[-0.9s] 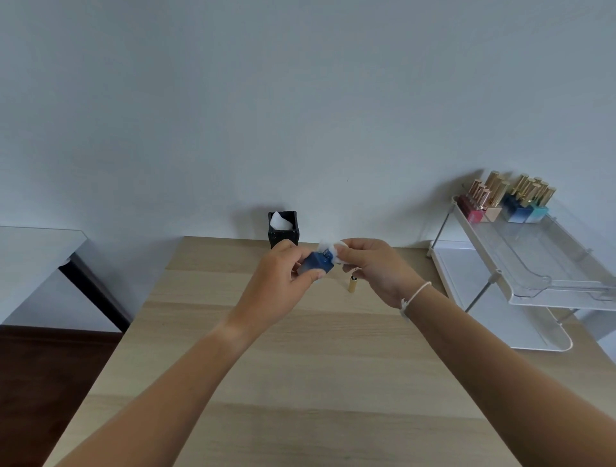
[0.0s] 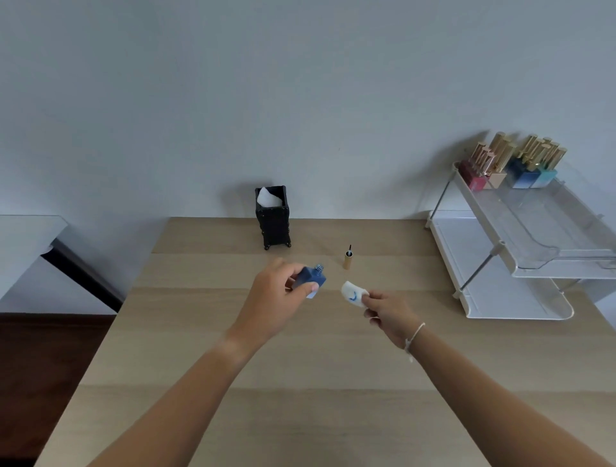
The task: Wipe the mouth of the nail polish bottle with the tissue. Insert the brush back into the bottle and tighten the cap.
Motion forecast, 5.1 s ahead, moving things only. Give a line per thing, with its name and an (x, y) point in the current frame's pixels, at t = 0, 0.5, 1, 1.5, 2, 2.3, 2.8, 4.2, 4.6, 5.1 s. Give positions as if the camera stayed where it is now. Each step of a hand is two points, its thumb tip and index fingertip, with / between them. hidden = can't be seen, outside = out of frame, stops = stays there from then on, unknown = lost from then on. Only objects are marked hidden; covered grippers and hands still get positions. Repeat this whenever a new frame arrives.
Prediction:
gold cap with brush: (347, 260) (347, 260) (347, 260) (347, 260) (348, 251) (352, 228) (352, 241) (346, 253) (337, 263) (335, 264)
white tissue with blue stain: (353, 293) (339, 305) (352, 260) stops
left hand: (313, 283)/(311, 275) (314, 289)/(313, 282) (313, 286)/(312, 277) (316, 283)/(315, 274) (315, 282)/(313, 274) (317, 277)/(315, 269) (313, 272)/(311, 262) (318, 279)/(317, 263) (322, 283)/(322, 267) (322, 285)/(321, 269)
right hand: (361, 298)/(353, 297) (351, 310)/(348, 307) (379, 290)/(360, 279) (352, 258)/(353, 255) (346, 252)/(347, 249) (351, 229)/(347, 229) (354, 245)/(345, 239) (341, 255)/(334, 250) (328, 254)/(346, 265) (336, 251)/(354, 267)

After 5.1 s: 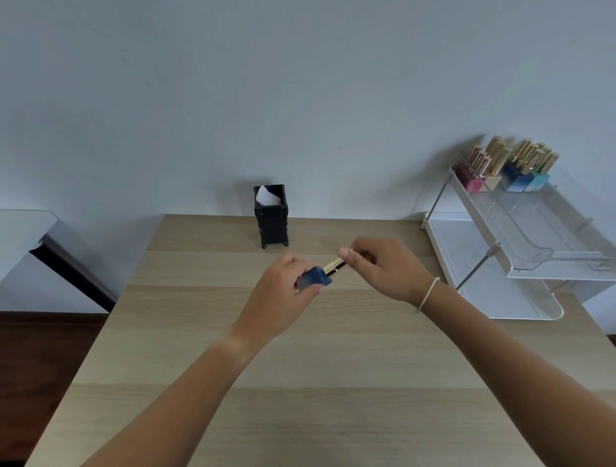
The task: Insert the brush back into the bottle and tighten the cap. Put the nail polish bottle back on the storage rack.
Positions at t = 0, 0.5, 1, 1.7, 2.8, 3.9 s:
blue nail polish bottle: (314, 279) (314, 279) (317, 280) (322, 285) (468, 233) (528, 221)
gold cap with brush: (338, 263) (337, 264) (340, 264) (343, 268) (489, 211) (538, 201)
left hand: (323, 283)/(322, 267) (323, 283)/(322, 266) (325, 284)/(324, 268) (328, 289)/(328, 272) (356, 337)/(350, 314) (384, 361)/(376, 332)
right hand: (339, 249)/(355, 266) (339, 260)/(347, 262) (343, 259)/(345, 258) (344, 263)/(347, 260) (485, 208)/(490, 208) (539, 195)/(539, 194)

